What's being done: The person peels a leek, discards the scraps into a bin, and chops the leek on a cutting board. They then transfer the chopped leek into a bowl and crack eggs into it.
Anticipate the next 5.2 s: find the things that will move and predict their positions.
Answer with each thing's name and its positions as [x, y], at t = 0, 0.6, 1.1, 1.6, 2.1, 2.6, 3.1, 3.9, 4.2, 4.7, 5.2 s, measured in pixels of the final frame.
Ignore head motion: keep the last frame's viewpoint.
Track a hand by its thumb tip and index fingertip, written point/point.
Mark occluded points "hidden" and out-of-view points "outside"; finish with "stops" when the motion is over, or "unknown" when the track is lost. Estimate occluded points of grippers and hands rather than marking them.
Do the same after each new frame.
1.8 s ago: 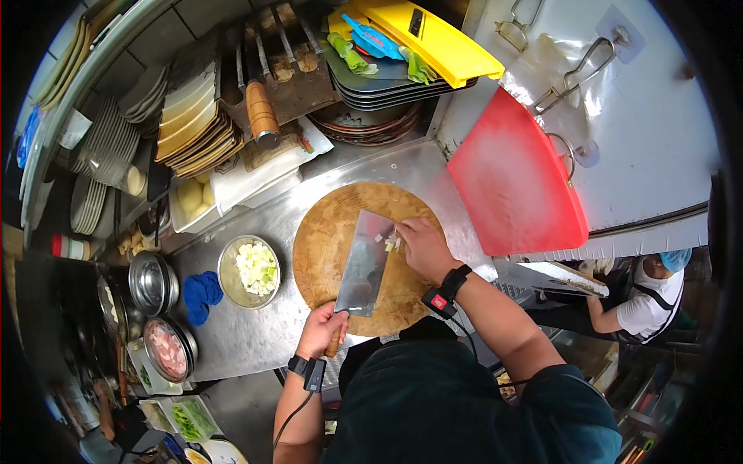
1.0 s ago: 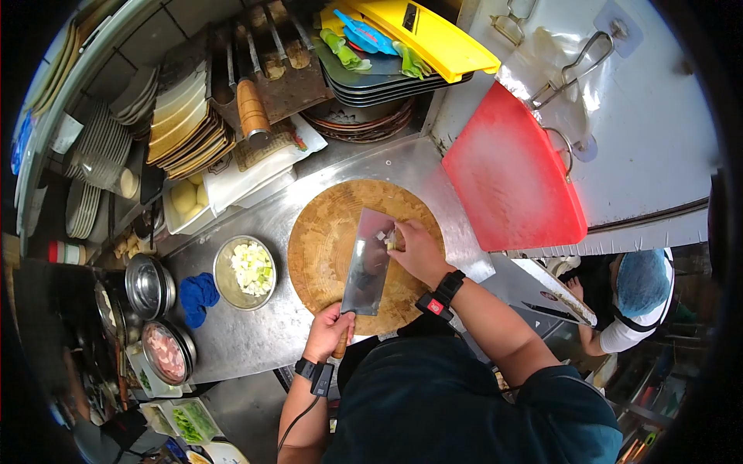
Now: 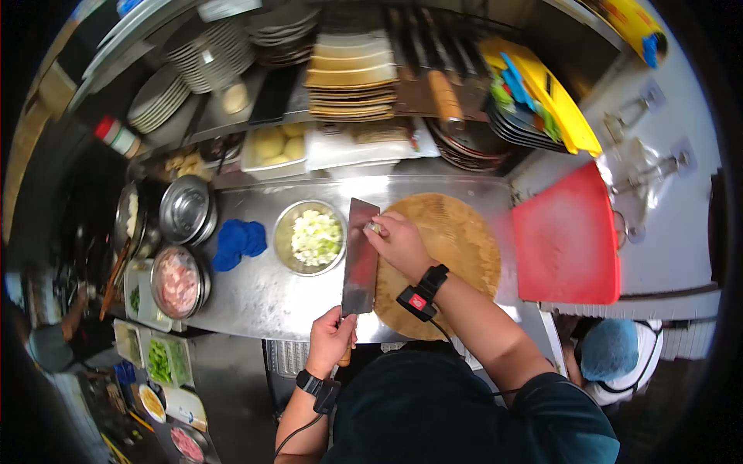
cleaver with wooden handle: [360, 260] [258, 265] [221, 257] [393, 266] [480, 338] hidden hidden hidden hidden hidden hidden
steel bowl of chopped leek: [310, 237] [310, 237] [308, 236] [460, 351] outside outside outside outside outside outside outside
left hand: [355, 316]/[358, 316] [266, 314]/[269, 312] [231, 302]/[230, 296] [345, 328]/[371, 304] [455, 364]/[461, 346] [482, 392]/[498, 376] [473, 408]/[491, 400] outside outside outside outside
right hand: [372, 232]/[373, 222] [302, 268]/[308, 269] [326, 258]/[322, 260] [468, 384]/[464, 376] outside outside outside outside outside outside outside

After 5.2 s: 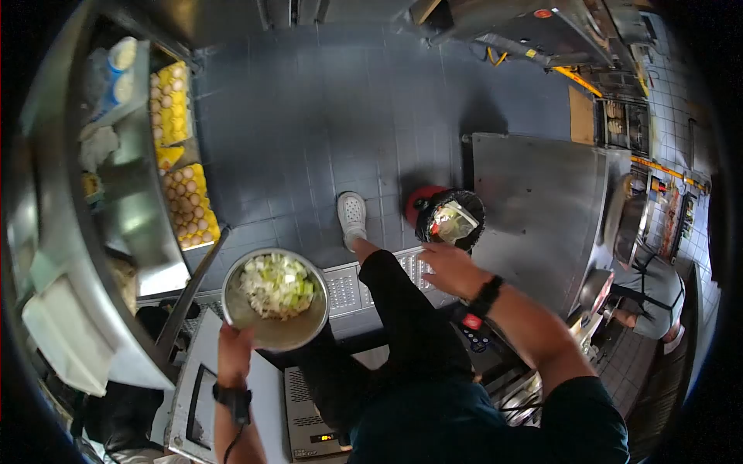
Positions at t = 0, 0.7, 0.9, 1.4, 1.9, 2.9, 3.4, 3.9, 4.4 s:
steel bowl of chopped leek: [275, 299] [276, 193] [268, 189] stops
red bin with black liner: [448, 219] [435, 212] [413, 181] [286, 118] [274, 125] stops
large brown egg: hidden [185, 206] [185, 206] [185, 206] [184, 203] [266, 201] stops
brown egg: hidden [202, 225] [202, 225] [202, 225] [202, 225] [201, 223] [221, 213] [255, 207] [261, 208]
left hand: [250, 329]/[248, 310] [279, 217]/[273, 211] [272, 208]/[265, 203] [269, 210]/[264, 208] [187, 204]/[173, 203] [206, 227]/[195, 222] [226, 215]/[212, 211] [249, 207]/[247, 198] [265, 205]/[261, 196]
right hand: [426, 278]/[421, 261] [433, 196]/[430, 190] [424, 145]/[418, 139] [322, 88]/[320, 79] [266, 208]/[262, 209] [264, 193]/[260, 199] [265, 186]/[260, 191] [266, 192]/[261, 196] [276, 196]/[260, 188]

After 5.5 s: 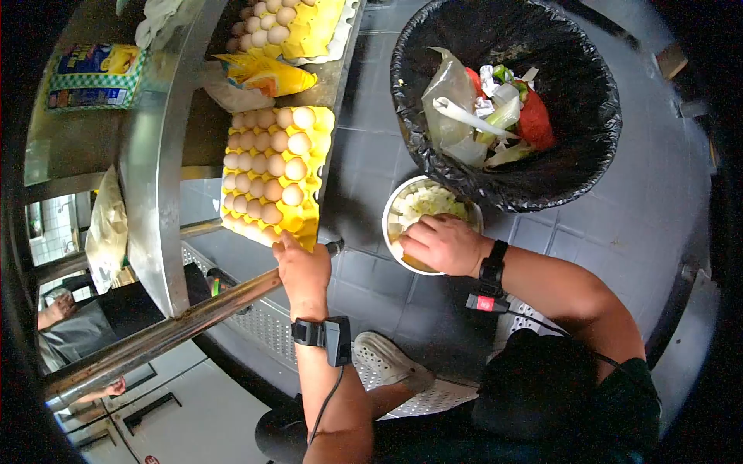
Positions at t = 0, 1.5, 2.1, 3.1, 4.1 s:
brown egg: hidden [412, 244] [420, 226] hidden hidden
brown egg: [288, 244] [288, 244] [273, 232] [409, 230] [426, 232]
left hand: [314, 246]/[284, 232] [358, 241]/[336, 213] [291, 242]/[277, 224] [409, 241]/[404, 212] [417, 252]/[418, 215]
right hand: [416, 253]/[404, 242] [414, 228]/[399, 232] [425, 216]/[409, 215] [425, 240]/[415, 218] [436, 243]/[424, 217]

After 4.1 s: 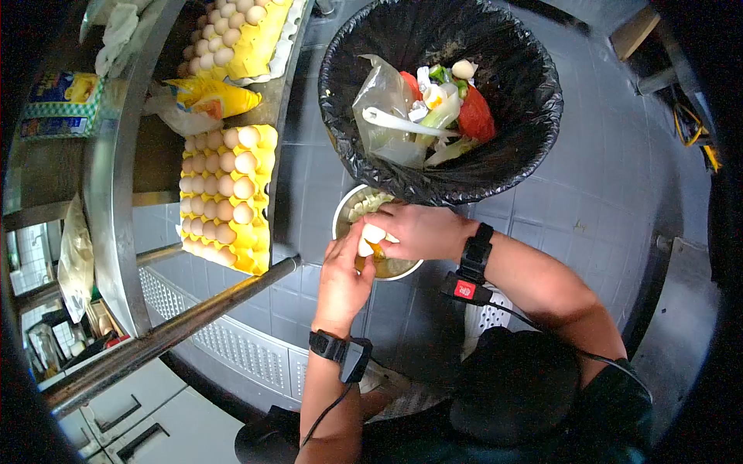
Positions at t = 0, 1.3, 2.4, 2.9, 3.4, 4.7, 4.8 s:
brown egg: [243, 213] [241, 211] [369, 237] [371, 241] [332, 238] hidden hidden
brown egg: [244, 188] [244, 188] [244, 188] [244, 188] [244, 188] [235, 191] [260, 209]
left hand: [366, 259]/[361, 221] [244, 214]/[230, 209] [369, 244]/[365, 223] [369, 249]/[369, 228] [336, 247]/[325, 229] [236, 196]/[226, 184] [266, 217]/[248, 196]
right hand: [382, 247]/[369, 223] [377, 228]/[366, 230] [372, 247]/[368, 232] [379, 251]/[370, 232] [392, 252]/[384, 238] [382, 229]/[367, 233] [386, 221]/[373, 220]

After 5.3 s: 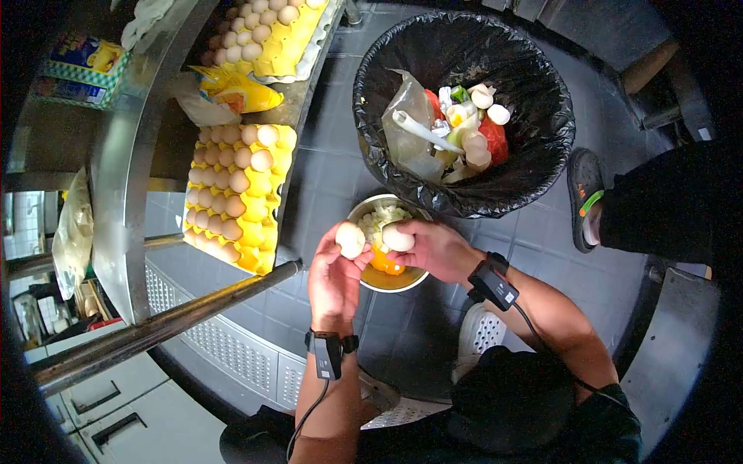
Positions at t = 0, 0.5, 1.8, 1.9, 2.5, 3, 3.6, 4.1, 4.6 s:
brown egg: [398, 237] hidden [552, 155] [545, 217] [409, 253] [403, 236] hidden hidden hidden
brown egg: [351, 239] [383, 246] hidden hidden hidden hidden hidden hidden hidden
brown egg: [261, 161] [261, 161] [261, 161] [261, 161] [257, 161] [381, 238] [390, 250] stops
left hand: [337, 246]/[345, 222] [382, 256]/[381, 237] [273, 159]/[242, 146] [263, 167]/[234, 148] [261, 161]/[248, 154] [388, 246]/[370, 222] [378, 246]/[386, 235] [395, 262]/[392, 235] [397, 261]/[393, 236]
right hand: [395, 243]/[387, 233] [389, 254]/[386, 233] [541, 117]/[535, 66] [573, 206]/[485, 161] [414, 244]/[395, 247] [404, 234]/[388, 226] [395, 257]/[390, 237] stops

